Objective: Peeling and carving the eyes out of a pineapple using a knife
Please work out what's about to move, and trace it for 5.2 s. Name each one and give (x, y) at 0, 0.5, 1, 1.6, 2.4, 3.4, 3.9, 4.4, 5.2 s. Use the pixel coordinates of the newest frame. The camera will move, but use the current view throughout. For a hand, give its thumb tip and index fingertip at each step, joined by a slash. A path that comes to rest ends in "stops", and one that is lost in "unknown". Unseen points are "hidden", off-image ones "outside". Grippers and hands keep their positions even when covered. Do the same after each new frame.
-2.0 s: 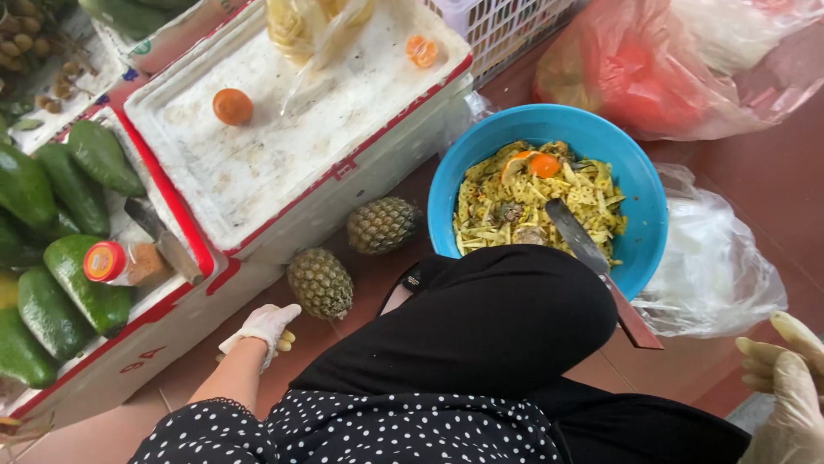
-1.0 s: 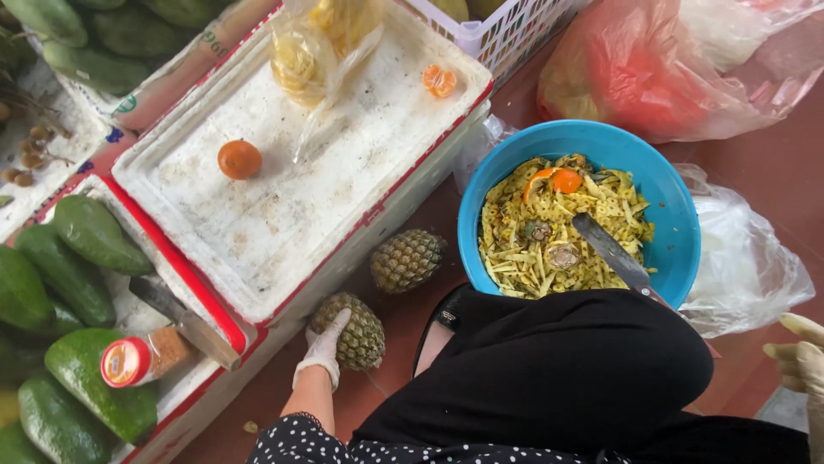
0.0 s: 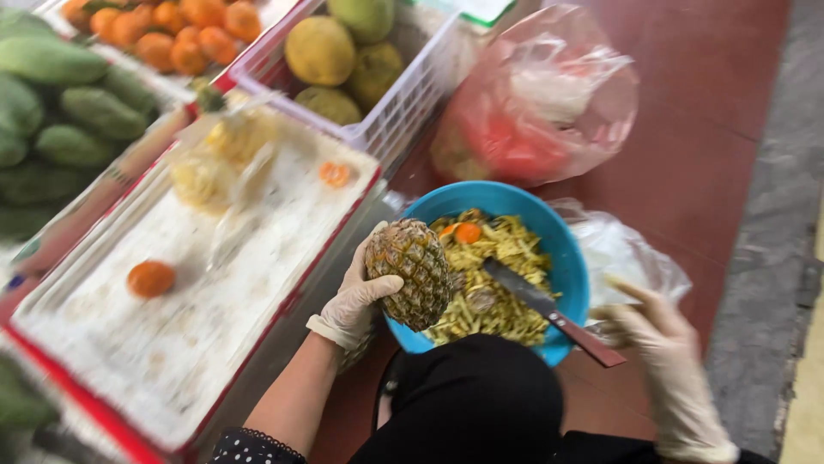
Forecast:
small pineapple: (408, 273) (489, 253) (491, 316) (469, 318) (419, 283) (491, 273) stops
knife with dark blade and reddish wooden handle: (551, 311) (551, 311) (551, 311) (552, 308) (509, 326) (535, 325) (530, 333) (535, 335) (538, 321)
left hand: (398, 283)/(391, 227) (478, 235)/(468, 211) (477, 272)/(493, 278) (446, 291)/(467, 297) (387, 266)/(414, 262) (508, 290)/(468, 241) (503, 302)/(470, 237) (509, 292)/(468, 247) (505, 305)/(471, 251)
right hand: (612, 307)/(608, 281) (572, 275)/(554, 261) (542, 306)/(537, 276) (539, 328)/(563, 294) (519, 343)/(527, 330) (532, 319)/(515, 344) (524, 335)/(539, 358) (520, 334)/(548, 353) (529, 313)/(542, 346)

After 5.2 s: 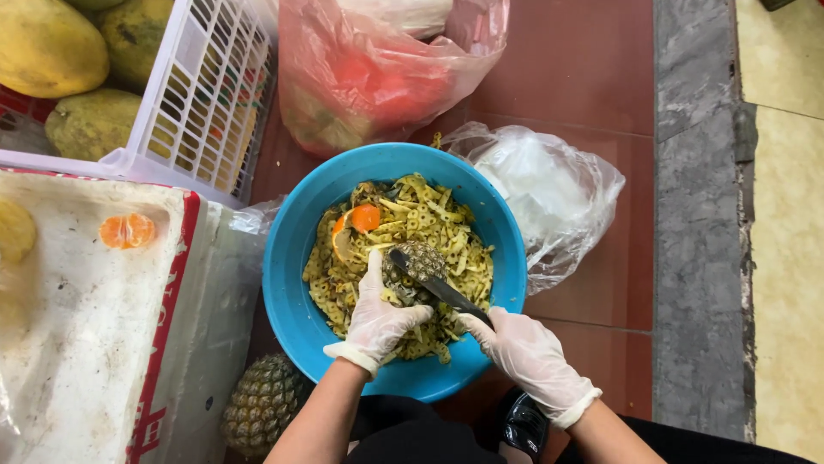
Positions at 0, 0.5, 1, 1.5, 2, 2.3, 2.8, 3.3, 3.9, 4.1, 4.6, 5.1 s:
small pineapple: (412, 273) (414, 281) (411, 282) (408, 285) (410, 282) (411, 282) (413, 284) (411, 296) (406, 290) (404, 294) stops
knife with dark blade and reddish wooden handle: (474, 311) (448, 280) (465, 293) (465, 300) (497, 327) (480, 335) (454, 296) (455, 297) (472, 353) (461, 320) (458, 316) (458, 309)
left hand: (430, 309)/(374, 250) (435, 308)/(374, 250) (429, 313)/(373, 253) (423, 322)/(367, 258) (412, 316)/(390, 241) (435, 302)/(370, 236) (439, 313)/(381, 248) (432, 328)/(378, 257) (418, 325)/(367, 270) (421, 325)/(365, 265) (418, 325)/(363, 263) (415, 332)/(358, 267)
right hand: (459, 312)/(488, 335) (433, 281)/(461, 304) (447, 291)/(474, 320) (449, 282)/(474, 330) (489, 301)/(487, 360) (472, 340)/(501, 365) (442, 302)/(468, 326) (444, 295)/(467, 335) (460, 360)/(493, 375) (445, 322)/(472, 347) (441, 318)/(469, 345) (449, 313)/(470, 343)

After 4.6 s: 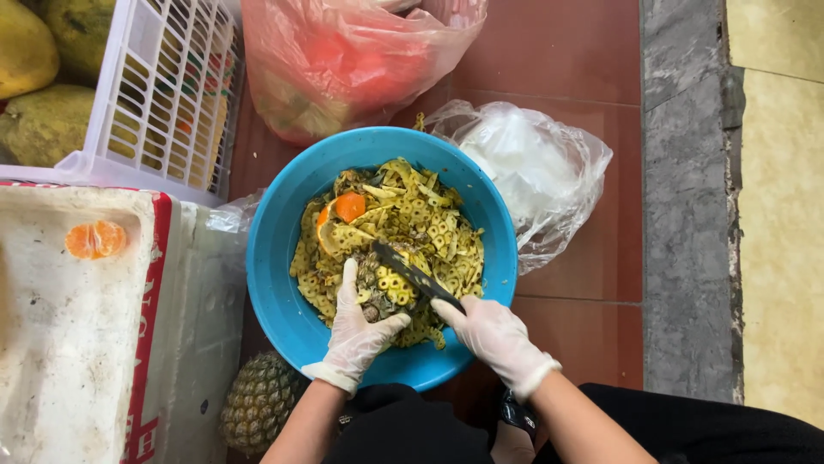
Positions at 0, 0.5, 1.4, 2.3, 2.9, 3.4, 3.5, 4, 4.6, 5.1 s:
small pineapple: (388, 281) (386, 286) (383, 290) (393, 263) (391, 264) (389, 269) (392, 270) (391, 280) (388, 293) (392, 274)
knife with dark blade and reddish wooden handle: (447, 300) (446, 293) (445, 283) (444, 291) (455, 298) (463, 319) (459, 309) (427, 266) (441, 283) (455, 299)
left hand: (407, 312)/(346, 253) (404, 319)/(342, 257) (393, 320)/(335, 276) (412, 289)/(349, 240) (409, 292)/(352, 240) (404, 300)/(353, 246) (407, 302)/(354, 248) (411, 303)/(350, 247) (396, 318)/(344, 257) (412, 305)/(351, 230)
right hand: (429, 303)/(459, 327) (437, 297)/(461, 326) (433, 272)/(442, 320) (421, 293)/(452, 309) (436, 298)/(465, 325) (449, 318)/(477, 343) (443, 309)/(470, 333) (418, 262)/(440, 303) (427, 266)/(441, 314) (458, 308)/(472, 343)

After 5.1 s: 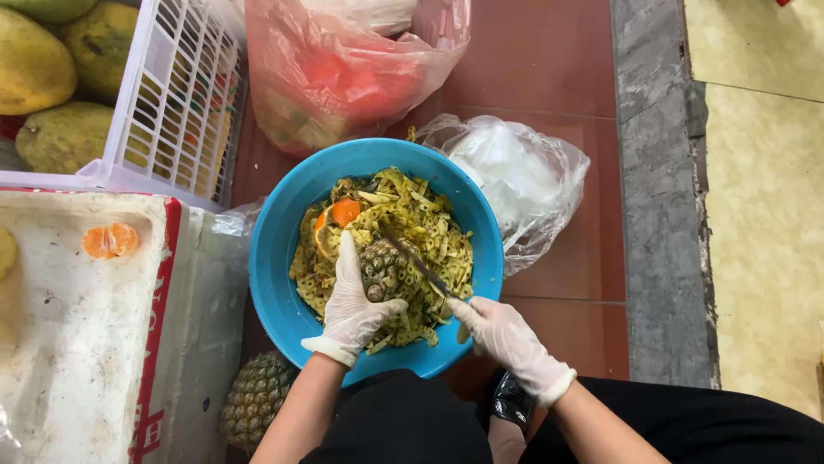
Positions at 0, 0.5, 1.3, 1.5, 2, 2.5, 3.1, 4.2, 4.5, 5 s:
small pineapple: (388, 271) (392, 265) (386, 285) (383, 283) (379, 291) (397, 271) (397, 266) (395, 282) (387, 289) (389, 265)
knife with dark blade and reddish wooden handle: (447, 294) (451, 313) (433, 279) (429, 269) (429, 275) (473, 309) (456, 306) (461, 300) (442, 281) (469, 285)
left hand: (407, 299)/(348, 230) (404, 294)/(356, 243) (406, 306)/(350, 252) (401, 309)/(347, 254) (394, 321)/(340, 263) (409, 303)/(367, 227) (400, 293)/(359, 242) (408, 311)/(355, 257) (399, 318)/(346, 264) (405, 282)/(359, 242)
right hand: (449, 302)/(463, 336) (440, 320)/(476, 331) (418, 277)/(448, 301) (420, 270)/(442, 303) (418, 266)/(437, 311) (459, 285)/(469, 326) (444, 316)/(481, 325) (436, 284)/(464, 328) (429, 270)/(448, 312) (459, 271)/(459, 323)

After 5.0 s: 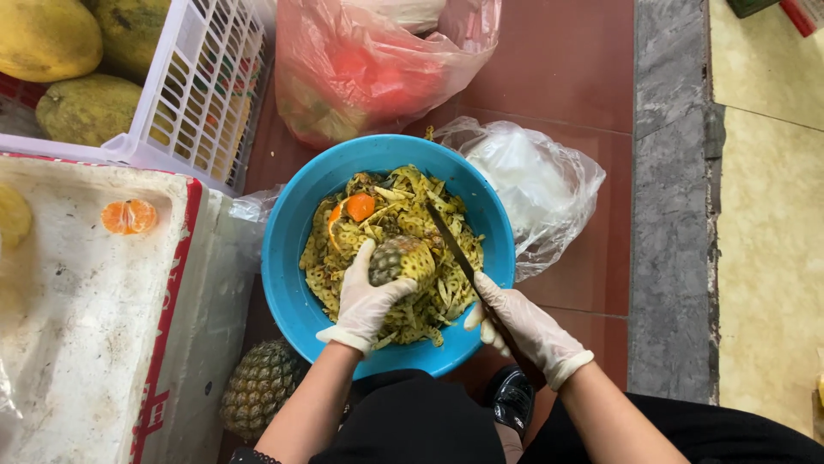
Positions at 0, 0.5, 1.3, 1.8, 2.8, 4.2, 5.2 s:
small pineapple: (400, 266) (405, 266) (402, 273) (396, 282) (401, 267) (396, 280) (389, 286)
knife with dark blade and reddish wooden handle: (480, 291) (468, 318) (453, 291) (457, 289) (466, 319) (454, 301) (436, 274)
left hand: (417, 284)/(371, 240) (412, 279)/(373, 241) (422, 302)/(369, 251) (418, 306)/(365, 255) (408, 295)/(361, 242) (412, 308)/(359, 251) (403, 319)/(351, 262)
right hand: (472, 276)/(468, 328) (461, 331)/(494, 338) (444, 296)/(470, 325) (444, 290)/(471, 328) (460, 332)/(493, 342) (440, 291)/(460, 334) (424, 274)/(438, 318)

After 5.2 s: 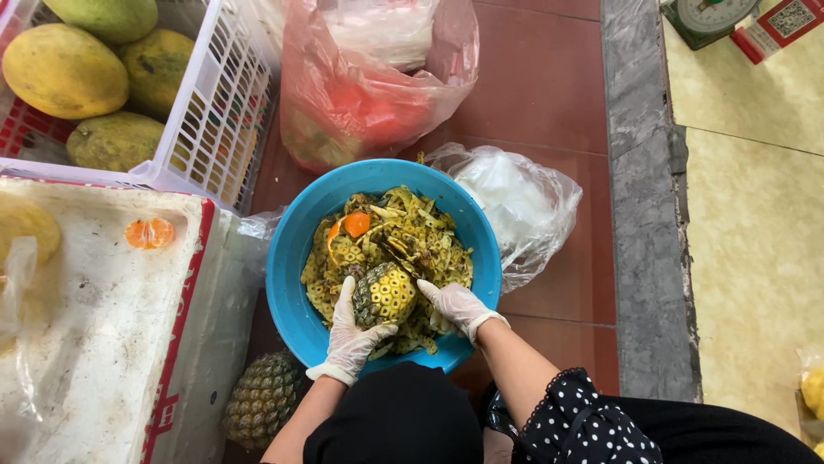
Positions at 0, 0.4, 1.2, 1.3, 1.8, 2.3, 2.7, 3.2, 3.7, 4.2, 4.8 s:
small pineapple: (384, 295) (382, 299) (394, 279) (396, 279) (392, 280) (394, 279) (393, 276) (392, 282) (387, 289) stops
knife with dark blade and reddish wooden handle: (429, 284) (431, 286) (459, 331) (457, 331) (439, 275) (453, 325) (449, 318) (424, 288) (427, 286) (432, 290) (434, 290)
left hand: (397, 325)/(349, 273) (399, 325)/(347, 275) (382, 306)/(360, 254) (377, 308)/(361, 254) (409, 300)/(362, 256) (390, 310)/(363, 258) (389, 303)/(358, 254) (403, 300)/(357, 256) (404, 307)/(356, 258) (395, 311)/(347, 267) (386, 322)/(340, 278)
right hand: (417, 283)/(431, 325) (421, 283)/(434, 325) (450, 342)/(482, 350) (448, 343)/(481, 348) (427, 270)/(443, 309) (448, 336)/(478, 351) (438, 327)/(471, 339) (411, 291)/(438, 319) (417, 283)/(440, 314) (418, 285)/(441, 327) (418, 288)/(442, 339)

